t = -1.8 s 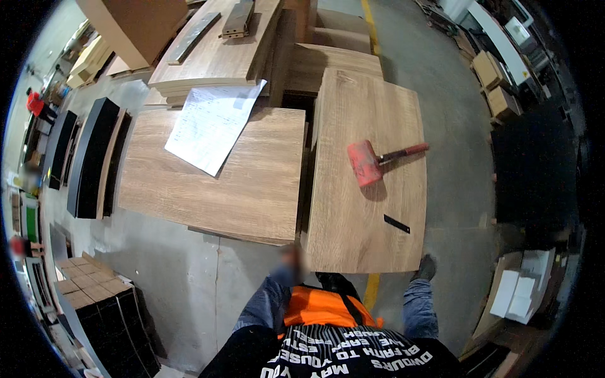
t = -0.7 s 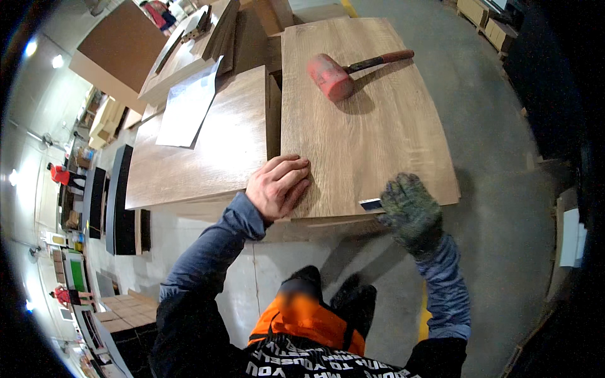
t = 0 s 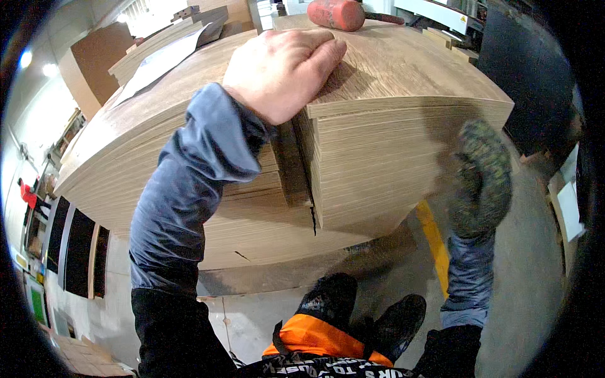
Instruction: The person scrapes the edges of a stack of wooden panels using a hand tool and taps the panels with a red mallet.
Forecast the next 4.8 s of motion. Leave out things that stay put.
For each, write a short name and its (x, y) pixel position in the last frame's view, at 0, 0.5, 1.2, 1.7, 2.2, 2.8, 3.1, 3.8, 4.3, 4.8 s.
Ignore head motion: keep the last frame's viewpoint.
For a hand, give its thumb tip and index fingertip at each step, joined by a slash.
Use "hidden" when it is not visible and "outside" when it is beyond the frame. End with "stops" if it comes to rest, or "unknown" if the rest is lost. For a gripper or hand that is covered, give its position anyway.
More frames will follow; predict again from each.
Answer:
flat black scraper blade: (458, 108) (440, 120) (431, 110) (490, 114) (495, 129) (507, 134) (509, 134) (516, 137) (513, 138) (512, 131)
left hand: (333, 54)/(325, 51) (350, 64)/(333, 72) (314, 115)/(324, 88) (312, 117)/(317, 88) (322, 172)/(286, 127) (344, 167)/(310, 126) (336, 168)/(308, 128) (339, 169)/(308, 127) (342, 171)/(310, 129) (341, 165)/(310, 127)
right hand: (460, 155)/(464, 130) (422, 109)/(443, 88) (407, 109)/(435, 89) (477, 102)/(488, 92) (489, 119)/(483, 122) (491, 118)/(487, 123) (488, 119)/(491, 115) (495, 119)/(492, 119) stops

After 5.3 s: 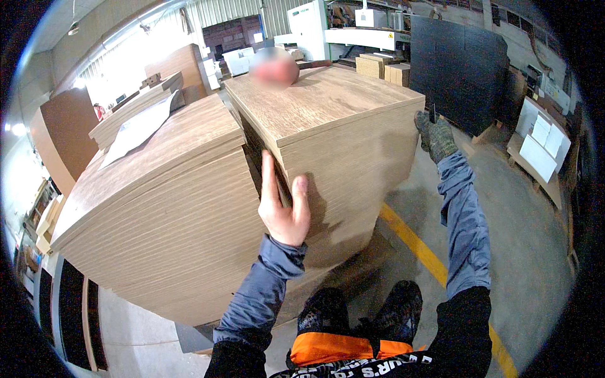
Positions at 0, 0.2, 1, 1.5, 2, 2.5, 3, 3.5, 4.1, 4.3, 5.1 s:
flat black scraper blade: (433, 114) (433, 115) (433, 112) (435, 112) (432, 113) (434, 115) (431, 120) (436, 120) (436, 120) (434, 127) (437, 113)
left hand: (300, 179)/(271, 157) (294, 168)/(268, 146) (298, 169)/(270, 151) (296, 169)/(269, 149) (301, 168)/(268, 149) (288, 171)/(258, 149) (292, 172)/(263, 150) (299, 172)/(268, 152) (302, 172)/(268, 150) (307, 175)/(273, 157) (308, 173)/(268, 146)
right hand: (417, 113)/(419, 127) (416, 112)/(418, 124) (418, 110)/(419, 116) (419, 109)/(421, 118) (413, 112)/(418, 117) (420, 113)/(415, 109) (410, 123)/(414, 122) (415, 120)/(418, 123) (416, 121)/(416, 121) (416, 126)/(416, 128) (417, 107)/(420, 111)

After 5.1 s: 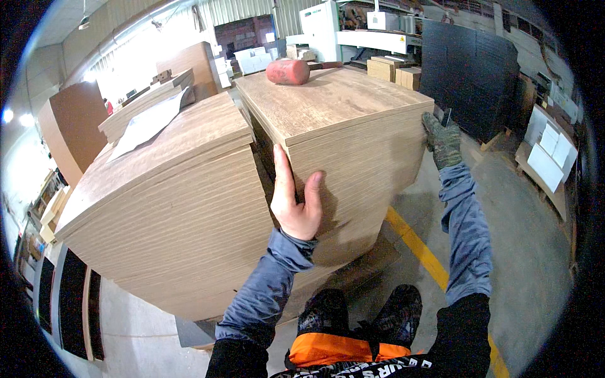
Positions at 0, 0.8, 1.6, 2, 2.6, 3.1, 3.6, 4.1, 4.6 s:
flat black scraper blade: (446, 118) (448, 106) (399, 200) (356, 243) (356, 243) (361, 220) (359, 212) (330, 246) (317, 251)
left hand: (315, 174)/(277, 145) (316, 158)/(276, 127) (166, 96)/(160, 73) (258, 94)/(278, 75) (284, 138)/(299, 107) (289, 142)/(292, 115) (289, 139)/(291, 114) (291, 131)/(293, 109) (284, 123)/(289, 108)
right hand: (427, 112)/(430, 116) (431, 97)/(427, 102) (399, 204)/(395, 192) (357, 254)/(347, 240) (355, 252)/(346, 240) (360, 227)/(355, 215) (362, 223)/(357, 209) (336, 260)/(331, 232) (329, 262)/(332, 249)

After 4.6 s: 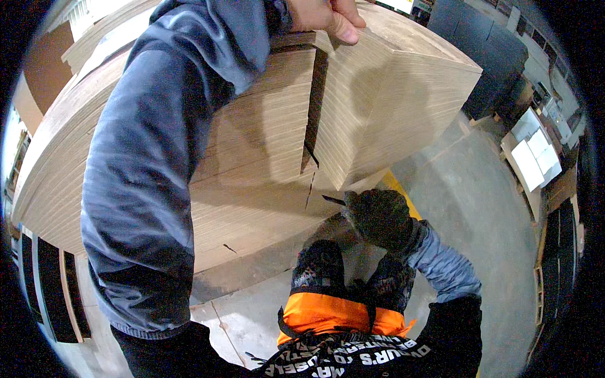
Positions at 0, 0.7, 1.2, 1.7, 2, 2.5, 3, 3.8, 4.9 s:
flat black scraper blade: (337, 201) hidden hidden (324, 193) (325, 195) (319, 191) (325, 186) (318, 176) hidden
left hand: (358, 38)/(360, 23) (365, 40)/(364, 30) (339, 42)/(342, 29) (335, 43)/(335, 30) (341, 42)/(345, 30) (339, 42)/(340, 30) (338, 42)/(341, 29) (332, 41)/(337, 29) (336, 39)/(340, 28)
right hand: (350, 215)/(354, 200) (391, 157)/(394, 141) (356, 176)/(358, 162) (352, 192)/(364, 188) (353, 206)/(348, 192) (361, 172)/(358, 157) (359, 174)/(354, 160) (368, 161)/(362, 147) (392, 107)/(397, 93)

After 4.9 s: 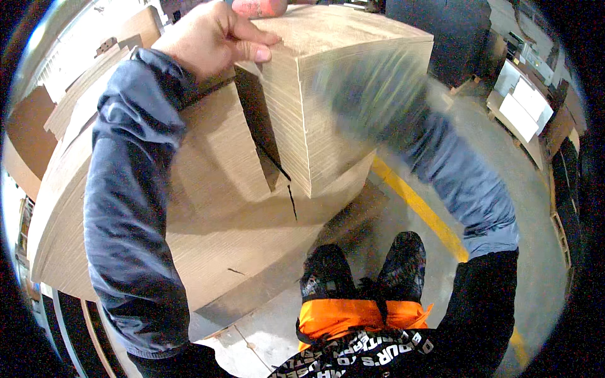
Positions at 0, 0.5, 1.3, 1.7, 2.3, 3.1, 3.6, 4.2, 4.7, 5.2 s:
flat black scraper blade: hidden (305, 214) hidden hidden (281, 184) (292, 97) (264, 90) (284, 90) (283, 89) (283, 85)
left hand: (261, 56)/(265, 43) (279, 51)/(277, 39) (269, 47)/(267, 41) (266, 54)/(273, 41) (255, 63)/(259, 48) (253, 73)/(262, 47) (258, 131)/(247, 39) (282, 125)/(266, 45) (288, 123)/(268, 43) (280, 108)/(266, 49)
right hand: (342, 103)/(340, 88) (325, 230)/(325, 215) (369, 129)/(368, 109) (340, 95)/(332, 85) (325, 130)/(316, 118) (318, 112)/(316, 79) (294, 102)/(283, 66) (314, 100)/(302, 69) (315, 100)/(306, 66) (317, 97)/(308, 63)

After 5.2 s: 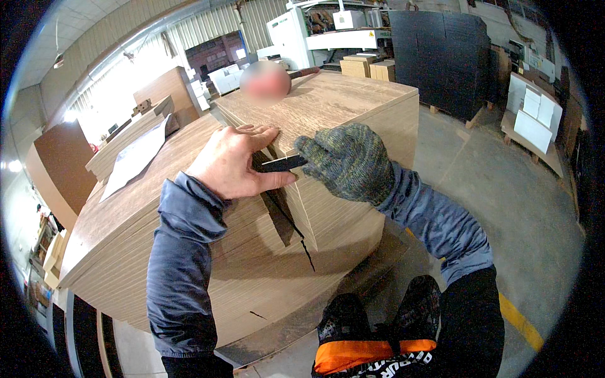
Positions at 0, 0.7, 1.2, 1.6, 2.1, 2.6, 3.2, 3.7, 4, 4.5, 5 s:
flat black scraper blade: (285, 163) (290, 169) (294, 166) (291, 163) (290, 162) (298, 125) (306, 246) (305, 241) (304, 239) (306, 213) hidden
left hand: (283, 181)/(272, 133) (286, 189)/(274, 129) (284, 186)/(272, 131) (287, 178)/(273, 136) (289, 173)/(270, 143) (293, 170)/(276, 147) (274, 122)/(271, 101) (271, 129)/(269, 127) (263, 128)/(261, 126) (262, 136)/(263, 127) (265, 133)/(264, 124)
right hand: (313, 169)/(300, 145) (315, 177)/(304, 150) (317, 175)/(307, 150) (316, 169)/(307, 144) (317, 170)/(306, 142) (317, 143)/(311, 116) (336, 251)/(326, 241) (353, 165)/(345, 149) (338, 228)/(331, 216) (340, 219)/(324, 207) (338, 239)/(328, 225)

